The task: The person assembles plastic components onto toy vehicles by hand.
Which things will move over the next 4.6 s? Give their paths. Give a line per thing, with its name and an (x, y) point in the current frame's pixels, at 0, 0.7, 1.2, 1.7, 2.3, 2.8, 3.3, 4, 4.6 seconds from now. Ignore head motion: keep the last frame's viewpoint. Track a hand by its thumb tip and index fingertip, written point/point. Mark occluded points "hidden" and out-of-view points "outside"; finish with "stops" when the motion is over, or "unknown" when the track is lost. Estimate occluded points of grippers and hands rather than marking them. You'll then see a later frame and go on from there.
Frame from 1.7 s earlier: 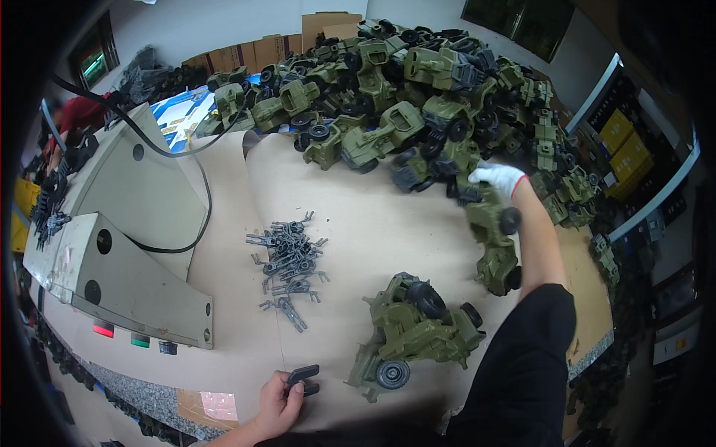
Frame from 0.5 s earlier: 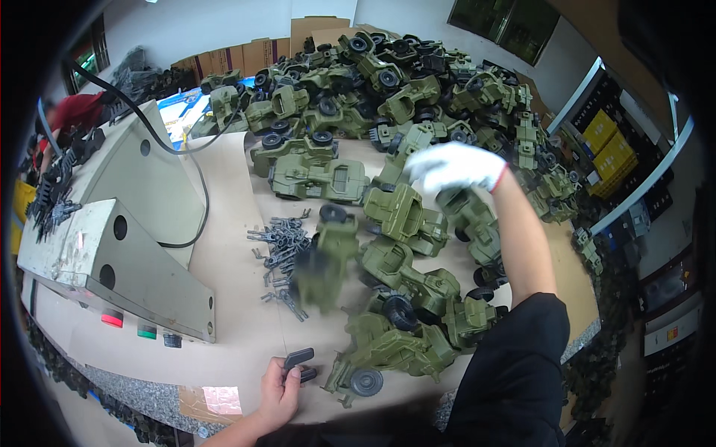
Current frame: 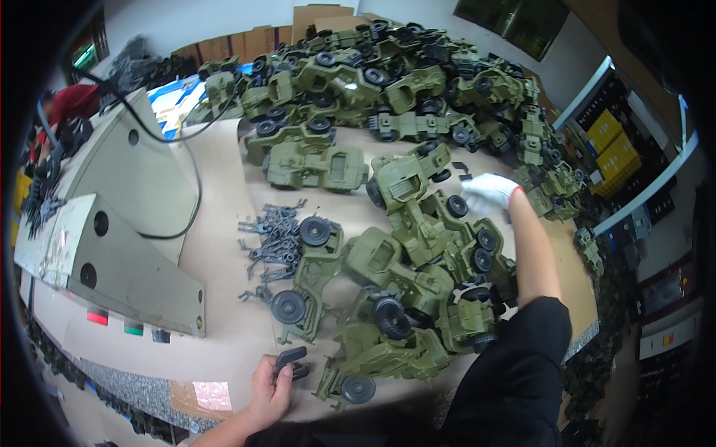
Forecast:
black plastic twin seat piece: (292, 362) (283, 364) (290, 354) (262, 354) (204, 370) (189, 374) (218, 381) (233, 358) (239, 359)
olive green toy vehicle: (394, 350) (394, 350) (394, 350) (394, 350) (256, 445) (234, 403) (252, 421) (267, 406) (269, 407)
left hand: (291, 369)/(290, 368) (277, 371)/(278, 369) (286, 365)/(281, 360) (251, 363)/(250, 356) (198, 376)/(201, 368) (196, 384)/(189, 379) (249, 413)/(243, 411) (229, 372)/(226, 352) (234, 369)/(234, 351)
right hand: (470, 187)/(469, 198) (459, 166)/(464, 173) (479, 256)/(481, 240) (402, 382)/(454, 350) (294, 442)/outside outside (239, 375)/(242, 364) (256, 367)/(257, 349) (253, 360)/(254, 343)

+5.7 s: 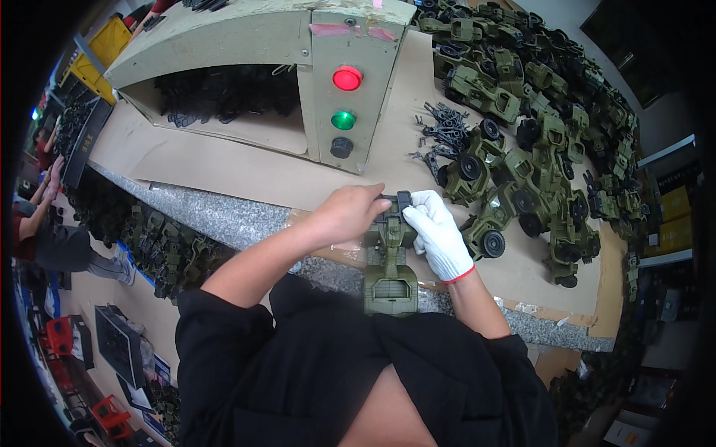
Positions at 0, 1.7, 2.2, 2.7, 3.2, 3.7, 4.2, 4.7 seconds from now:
black plastic twin seat piece: (395, 205) (431, 218) hidden hidden hidden hidden hidden hidden
olive green toy vehicle: (390, 259) (394, 233) (385, 248) (390, 240) (175, 293) (156, 287) (160, 284) (157, 281)
left hand: (391, 212)/(380, 188) (357, 262)/(373, 208) (384, 276)/(380, 239) (385, 271)/(378, 250) (170, 297)/(174, 296) (160, 287)/(163, 298) (171, 287)/(160, 294) (158, 291)/(150, 294)
right hand: (410, 211)/(408, 207) (441, 214)/(456, 223) (395, 219)/(384, 183) (403, 199)/(395, 170) (391, 213)/(396, 197) (404, 228)/(397, 214) (409, 208)/(417, 198) (235, 226)/(216, 191)

